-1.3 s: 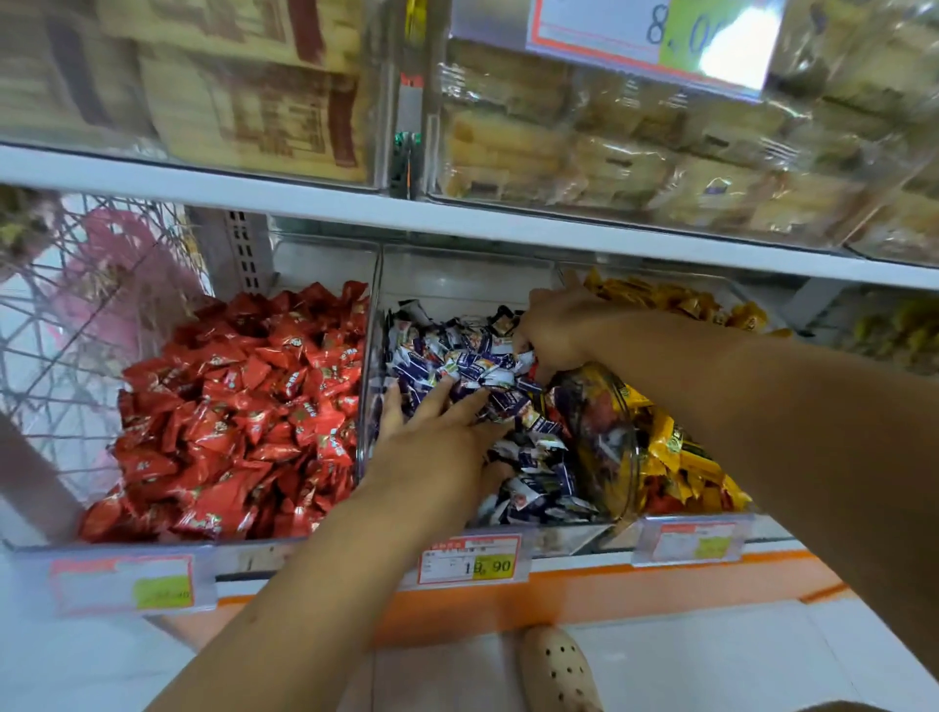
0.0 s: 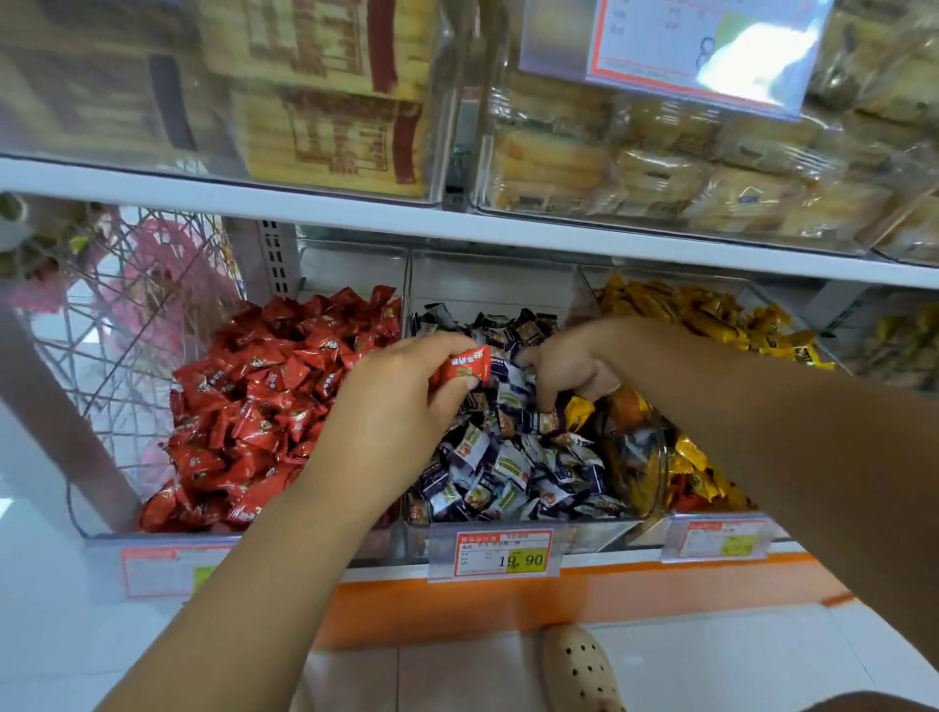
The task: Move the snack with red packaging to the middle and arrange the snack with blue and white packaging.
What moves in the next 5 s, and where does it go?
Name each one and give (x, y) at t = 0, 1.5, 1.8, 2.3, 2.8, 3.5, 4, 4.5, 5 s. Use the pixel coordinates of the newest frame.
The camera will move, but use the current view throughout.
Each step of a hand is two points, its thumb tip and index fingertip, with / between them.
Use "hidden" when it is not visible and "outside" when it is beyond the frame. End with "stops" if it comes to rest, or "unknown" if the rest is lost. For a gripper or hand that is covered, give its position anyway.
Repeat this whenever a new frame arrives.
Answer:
red wrapped candy: (464, 366) (275, 324) hidden hidden hidden hidden hidden hidden hidden
bunch of red wrapped candies: hidden (420, 312) (340, 342) hidden hidden hidden hidden hidden hidden
blue and white wrapped candy: hidden (469, 295) (402, 293) hidden hidden hidden hidden hidden hidden
yellow snack packet: (578, 413) (578, 413) (578, 413) (578, 413) (557, 356) hidden hidden hidden hidden
yellow snack packet: hidden hidden hidden hidden (567, 414) (567, 414) (561, 416) (553, 418) (542, 421)
red wrapped candy: hidden hidden hidden hidden (550, 404) (550, 404) (534, 409) (539, 383) (524, 367)
left hand: (473, 380)/(484, 340) (288, 331)/(287, 297) (263, 359)/(269, 301) (423, 375)/(429, 321) (453, 393)/(464, 339) (561, 446)/(574, 396) (522, 462)/(526, 433) (539, 437)/(521, 394) (520, 383)/(524, 318)
right hand: (532, 417)/(515, 404) (415, 308)/(431, 279) (383, 323)/(396, 267) (510, 411)/(488, 373) (563, 368)/(562, 336) (714, 325)/(699, 304) (531, 427)/(545, 396) (538, 379)/(533, 367) (542, 376)/(545, 338)

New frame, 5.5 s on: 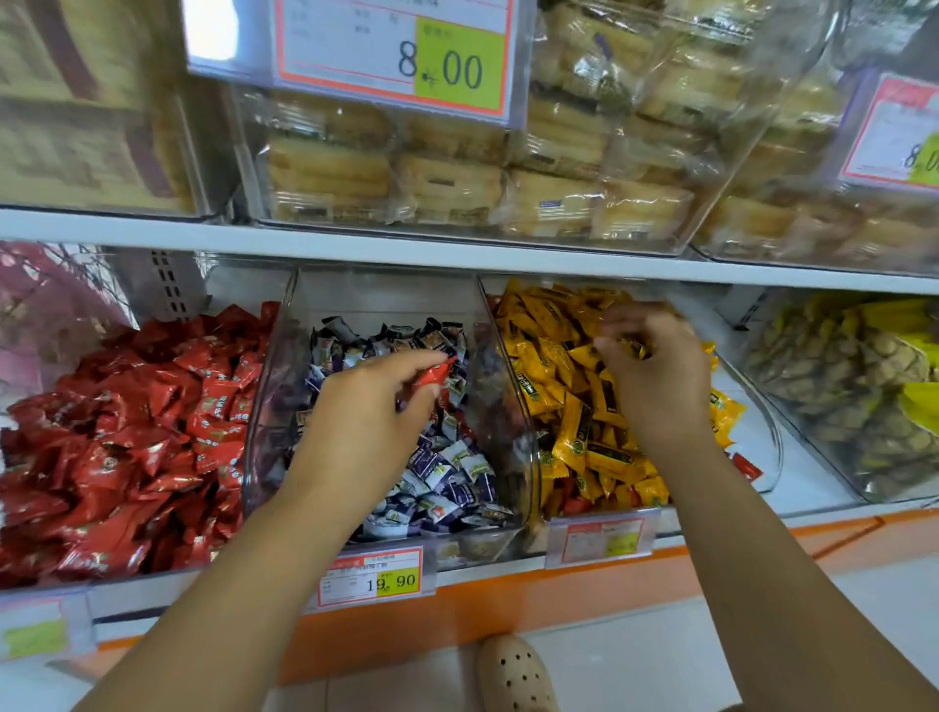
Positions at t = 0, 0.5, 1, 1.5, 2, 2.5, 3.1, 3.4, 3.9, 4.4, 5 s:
red wrapped candy: (433, 374) (299, 338) (239, 377) (251, 347) (291, 356) (194, 337) (149, 356) hidden hidden hidden hidden
bunch of red wrapped candies: hidden (433, 397) (421, 400) (401, 364) (364, 349) (281, 340) (203, 340) hidden hidden hidden hidden
red wrapped candy: hidden hidden hidden hidden hidden hidden hidden (398, 404) (398, 404) (324, 303) hidden
blue and white wrapped candy: hidden hidden hidden hidden (349, 395) (263, 392) (244, 359) hidden hidden hidden hidden
left hand: (435, 383)/(448, 341) (301, 353)/(311, 311) (243, 393)/(260, 346) (262, 363)/(270, 327) (304, 367)/(313, 326) (227, 337)/(224, 302) (217, 351)/(214, 331) (191, 349)/(166, 315) (279, 376)/(280, 315) (235, 350)/(245, 308) (259, 382)/(259, 322)
right hand: (597, 338)/(600, 320) (444, 367)/(425, 332) (386, 409)/(411, 378) (393, 368)/(380, 327) (358, 359)/(352, 335) (233, 353)/(230, 313) (191, 367)/(206, 318) (305, 313)/(321, 293) (431, 396)/(408, 386) (333, 313)/(329, 305) (321, 394)/(318, 376)

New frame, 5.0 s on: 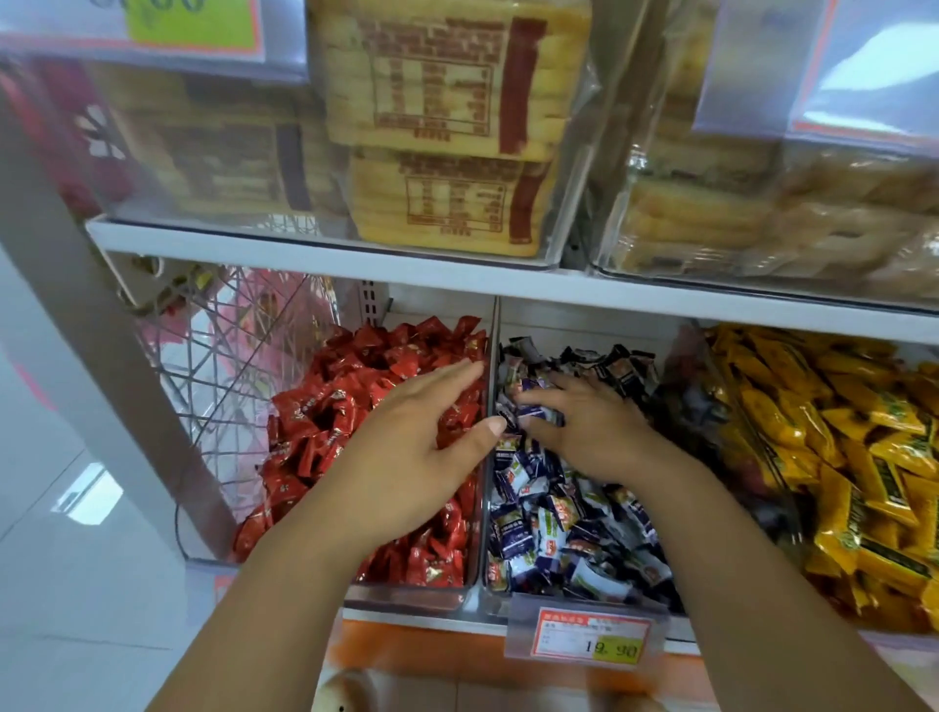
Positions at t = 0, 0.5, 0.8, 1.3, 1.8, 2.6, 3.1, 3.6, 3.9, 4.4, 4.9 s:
red wrapped candy: hidden (539, 411) (539, 397) (540, 401) (585, 414) hidden hidden hidden hidden hidden hidden
red wrapped candy: hidden hidden hidden hidden hidden hidden hidden (523, 524) (537, 470) (561, 434) hidden
left hand: (499, 413)/(492, 348) (505, 414)/(497, 350) (505, 417)/(493, 358) (478, 424)/(473, 373) (578, 414)/(557, 359) (524, 427)/(514, 356) (518, 437)/(514, 360) (508, 439)/(512, 367) (518, 440)/(521, 369) (571, 453)/(568, 382) (486, 432)/(478, 360)
right hand: (518, 419)/(509, 397) (532, 423)/(534, 401) (540, 403)/(536, 404) (531, 405)/(531, 394) (536, 437)/(543, 409) (520, 570)/(494, 479) (574, 451)/(560, 433) (499, 549)/(489, 480) (525, 479)/(523, 461) (556, 417)/(546, 419) (526, 388)/(501, 386)

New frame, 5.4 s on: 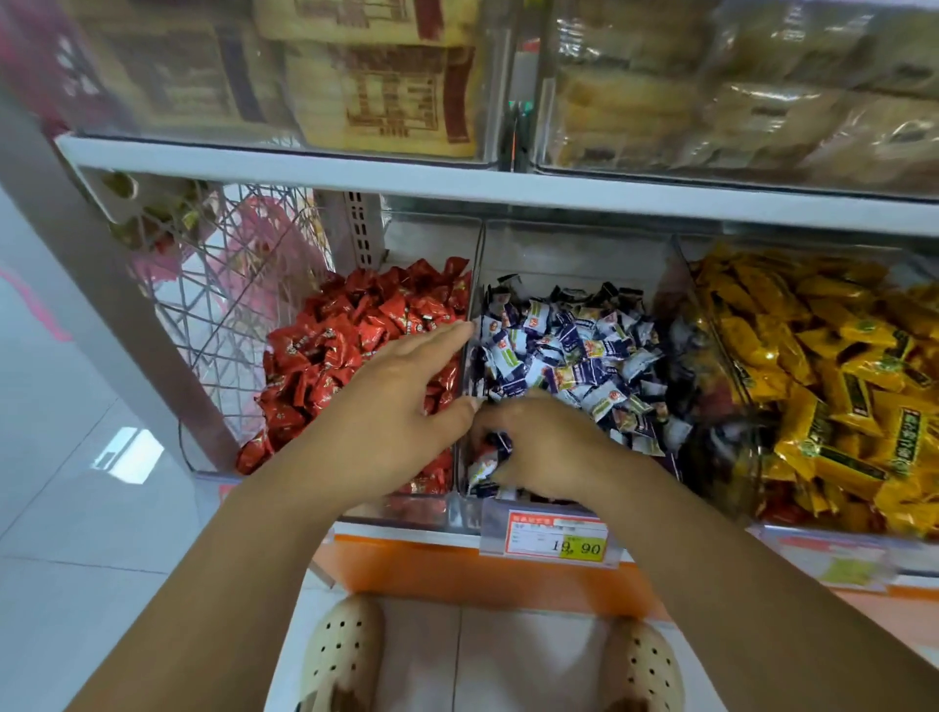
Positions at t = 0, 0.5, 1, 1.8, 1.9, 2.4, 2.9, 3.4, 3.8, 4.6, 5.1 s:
red wrapped candy: hidden (545, 394) (544, 409) (436, 300) (427, 295) (429, 304) (438, 305) (484, 339) (421, 307) hidden hidden
red wrapped candy: hidden hidden hidden hidden hidden hidden (549, 410) (516, 353) (438, 296) (437, 365) (428, 366)
left hand: (477, 394)/(476, 306) (482, 395)/(480, 304) (480, 395)/(476, 301) (465, 322)/(466, 292) (452, 312)/(455, 289) (451, 319)/(457, 294) (460, 314)/(476, 280) (524, 372)/(526, 314) (448, 311)/(447, 284) (489, 384)/(471, 362) (483, 384)/(458, 362)
right hand: (491, 460)/(466, 438) (577, 344)/(555, 317) (533, 428)/(524, 397) (526, 345)/(517, 359) (490, 367)/(500, 371) (471, 408)/(479, 377) (514, 364)/(530, 336) (517, 321)/(519, 311) (499, 436)/(482, 410) (524, 382)/(532, 356) (500, 481)/(473, 438)

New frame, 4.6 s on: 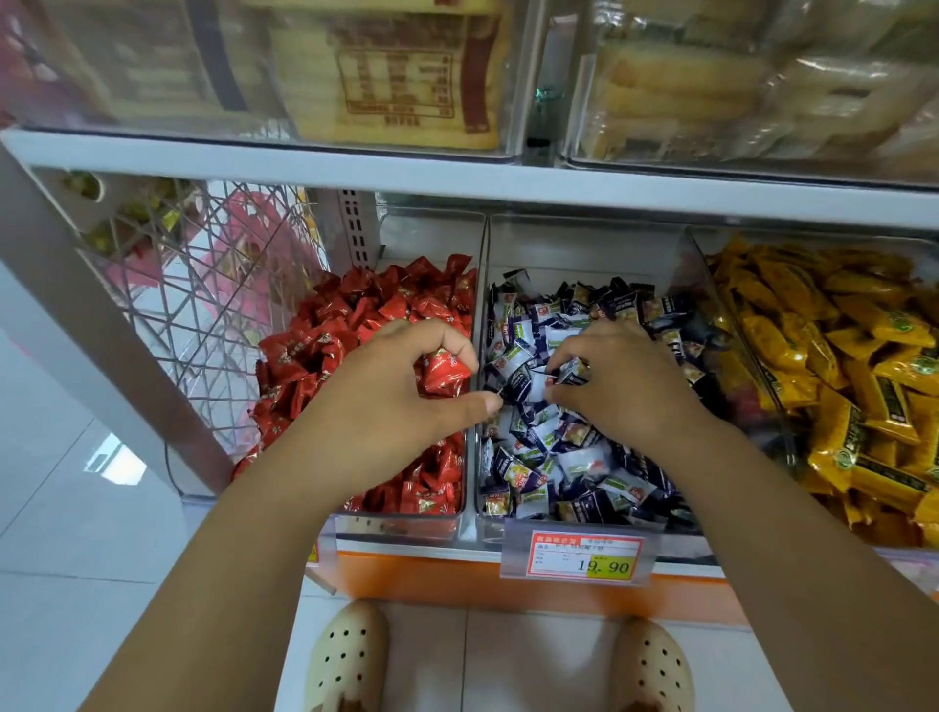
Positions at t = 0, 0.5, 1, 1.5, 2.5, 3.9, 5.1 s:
red wrapped candy: (443, 373) (434, 375) (435, 371) (437, 376) (435, 371) (430, 313) hidden
left hand: (504, 398)/(482, 373) (496, 397)/(468, 373) (498, 394)/(468, 370) (504, 396)/(473, 375) (503, 397)/(471, 373) (460, 320)/(452, 296) (498, 371)/(496, 288)
right hand: (534, 388)/(542, 359) (511, 492)/(481, 446) (581, 432)/(571, 389) (574, 490)/(561, 392) (622, 483)/(569, 431) (625, 332)/(604, 317) (557, 466)/(595, 366)

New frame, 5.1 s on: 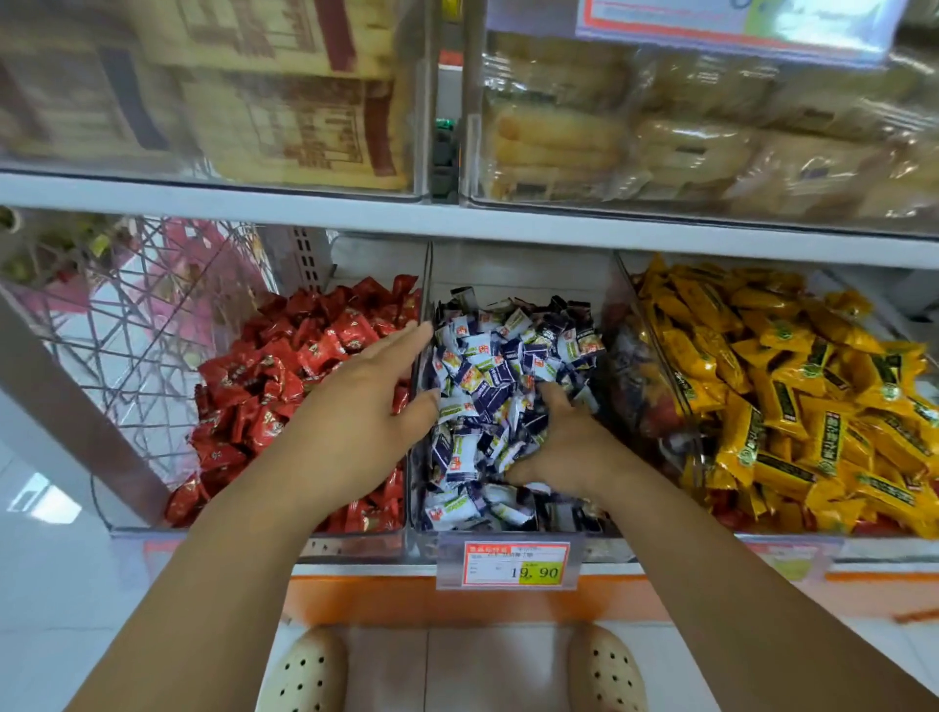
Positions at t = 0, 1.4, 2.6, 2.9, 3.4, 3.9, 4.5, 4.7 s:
red wrapped candy: hidden hidden (474, 371) (451, 342) (445, 353) (413, 353) hidden hidden
handful of blue and white candies: hidden hidden (529, 447) (556, 367) hidden hidden hidden hidden
left hand: (437, 387)/(434, 308) (438, 392)/(434, 308) (480, 383)/(497, 358) (456, 353)/(473, 329) (445, 365)/(465, 331) (420, 362)/(438, 335) (356, 349)/(353, 297) (436, 384)/(426, 310)
right hand: (502, 476)/(537, 378) (544, 448)/(540, 385) (513, 492)/(520, 454) (532, 389)/(543, 348) (590, 335)/(558, 316) (504, 455)/(503, 432) (487, 427)/(496, 430) (426, 401)/(427, 333)

